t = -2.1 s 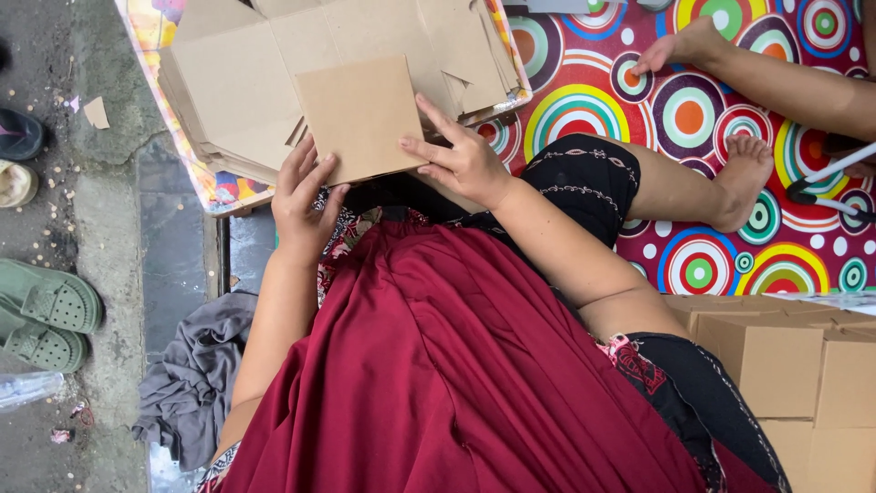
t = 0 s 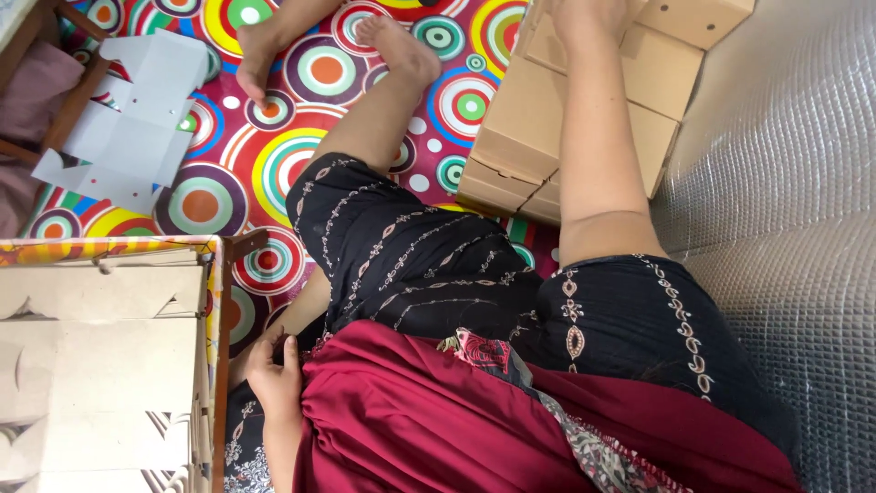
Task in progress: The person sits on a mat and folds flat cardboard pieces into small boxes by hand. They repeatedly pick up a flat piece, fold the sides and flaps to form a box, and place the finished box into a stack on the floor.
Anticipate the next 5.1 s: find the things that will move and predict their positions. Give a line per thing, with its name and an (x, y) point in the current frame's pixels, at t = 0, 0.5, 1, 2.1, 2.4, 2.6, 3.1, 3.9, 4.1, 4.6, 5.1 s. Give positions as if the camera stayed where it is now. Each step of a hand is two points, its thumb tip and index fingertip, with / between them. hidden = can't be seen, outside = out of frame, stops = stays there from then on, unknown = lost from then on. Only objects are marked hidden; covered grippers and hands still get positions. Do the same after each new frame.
brown cardboard box blank: (96, 373) (96, 373) (96, 373) (51, 457) (20, 466) (13, 466) (48, 471) outside outside outside (28, 447)
left hand: (289, 339)/(279, 329) (287, 339)/(277, 329) (267, 349)/(256, 345) (137, 407)/(145, 406) (76, 420)/(83, 421) (83, 413)/(89, 407) (140, 392)/(142, 384) outside outside (120, 444)/(101, 437) (147, 428)/(117, 423)

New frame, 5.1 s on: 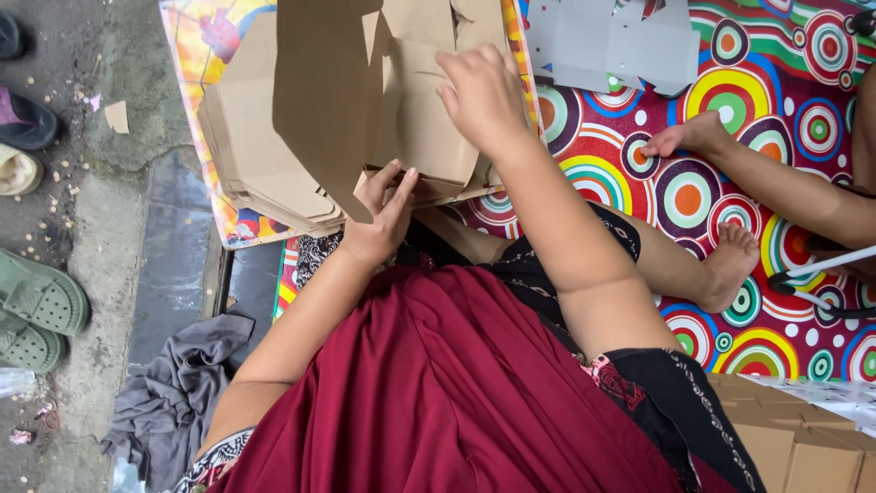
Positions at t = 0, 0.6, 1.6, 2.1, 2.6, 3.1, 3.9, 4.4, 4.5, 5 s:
brown cardboard box blank: (383, 103) (353, 117) (361, 104) (362, 106) (356, 123) (363, 126) (367, 139) (378, 141) (374, 135) (382, 164)
left hand: (401, 189)/(413, 173) (435, 194)/(419, 134) (446, 184)/(427, 126) (441, 194)/(423, 129) (430, 213)/(434, 152) (427, 223)/(429, 161) (425, 222)/(427, 162) (291, 217)/(247, 192) (268, 188)/(247, 170) (328, 201)/(296, 156)
right hand: (440, 91)/(437, 61) (450, 148)/(427, 127) (466, 122)/(447, 120) (443, 127)/(436, 130) (445, 167)/(441, 168) (438, 109)/(439, 97) (422, 135)/(425, 142) (463, 80)/(466, 59) (451, 75)/(445, 61) (435, 125)/(431, 94)

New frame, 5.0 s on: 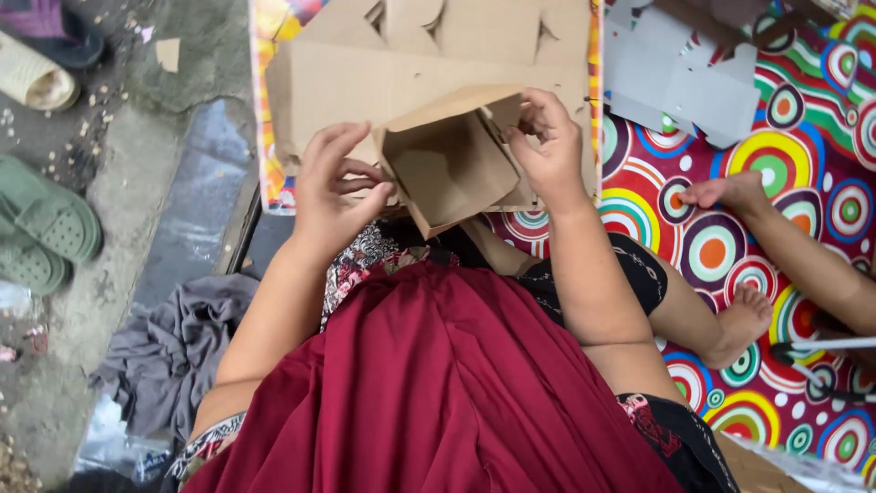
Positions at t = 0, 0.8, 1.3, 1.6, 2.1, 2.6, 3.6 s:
brown cardboard box blank: (449, 157) (456, 160) (447, 165) (448, 164) (449, 173) (451, 180) hidden
left hand: (388, 184)/(370, 132) (412, 207)/(403, 172) (445, 251)/(413, 185) (437, 232)/(421, 195) (436, 244)/(425, 204) (431, 246)/(423, 216) (494, 246)/(501, 233)
right hand: (508, 127)/(514, 95) (489, 161)/(493, 116) (507, 210)/(498, 130) (494, 209)/(497, 139) (487, 222)/(483, 169) (486, 222)/(508, 154) unknown

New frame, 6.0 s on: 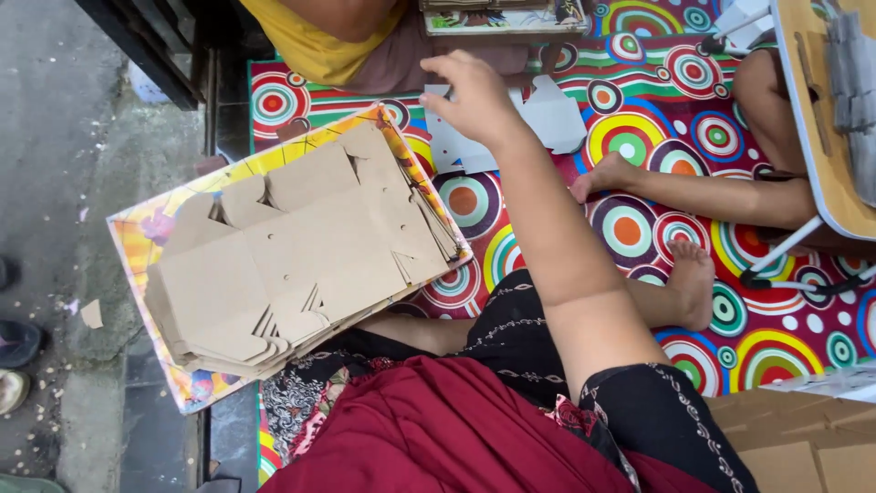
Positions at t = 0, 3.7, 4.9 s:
right hand: (424, 90)/(423, 54) (461, 113)/(524, 50) (404, 247)/(403, 212)

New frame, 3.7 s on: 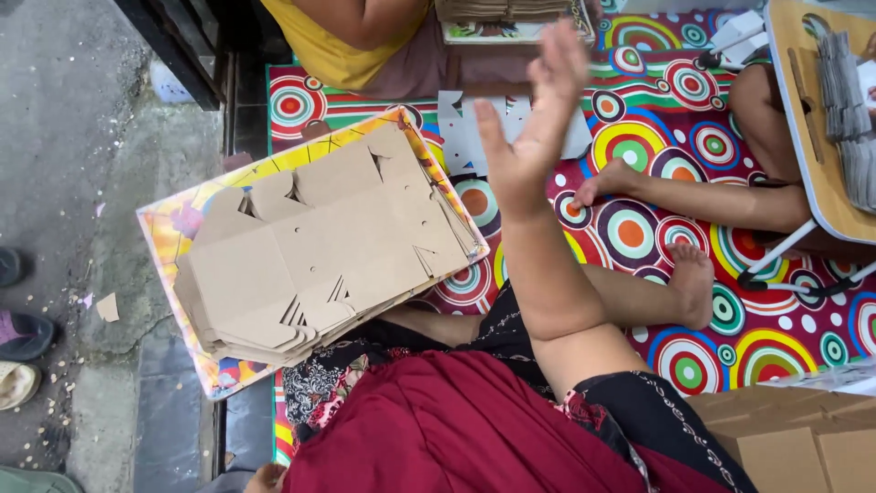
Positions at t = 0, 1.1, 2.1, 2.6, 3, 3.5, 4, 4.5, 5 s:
brown cardboard box blank with round holes: (322, 244) (322, 244) (322, 244) (317, 243) (314, 229) (315, 248) (303, 253) (307, 246) (297, 251)
right hand: (484, 97)/(545, 39) (414, 235)/(413, 202) (432, 247)/(444, 212) (435, 239)/(441, 206) (456, 266)/(447, 212) (428, 233)/(425, 225) (415, 241)/(401, 243) (429, 248)/(416, 245) (407, 275)/(394, 275)

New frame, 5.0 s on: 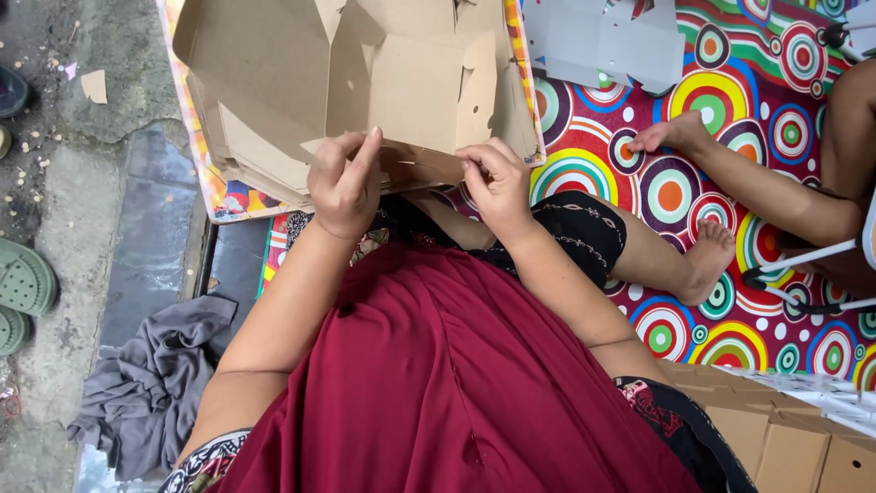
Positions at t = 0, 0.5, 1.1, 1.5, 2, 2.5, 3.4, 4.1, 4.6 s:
brown cardboard box blank with round holes: (363, 82) (363, 84) (390, 81) (356, 88) (347, 89) (363, 106) stops
left hand: (368, 144)/(380, 130) (375, 147)/(387, 135) (406, 175)/(406, 153) (375, 187)/(359, 180) (401, 183)/(396, 124) (403, 201)/(396, 142) (415, 191)/(411, 114) (406, 197)/(390, 149) (410, 200)/(412, 132)
right hand: (467, 159)/(456, 154) (453, 162)/(441, 158) (447, 91)/(436, 81) (419, 56)/(407, 46) (426, 116)/(408, 71) (408, 92)/(386, 54) (485, 162)/(480, 157) (457, 146)/(454, 147) (430, 133)/(435, 135)

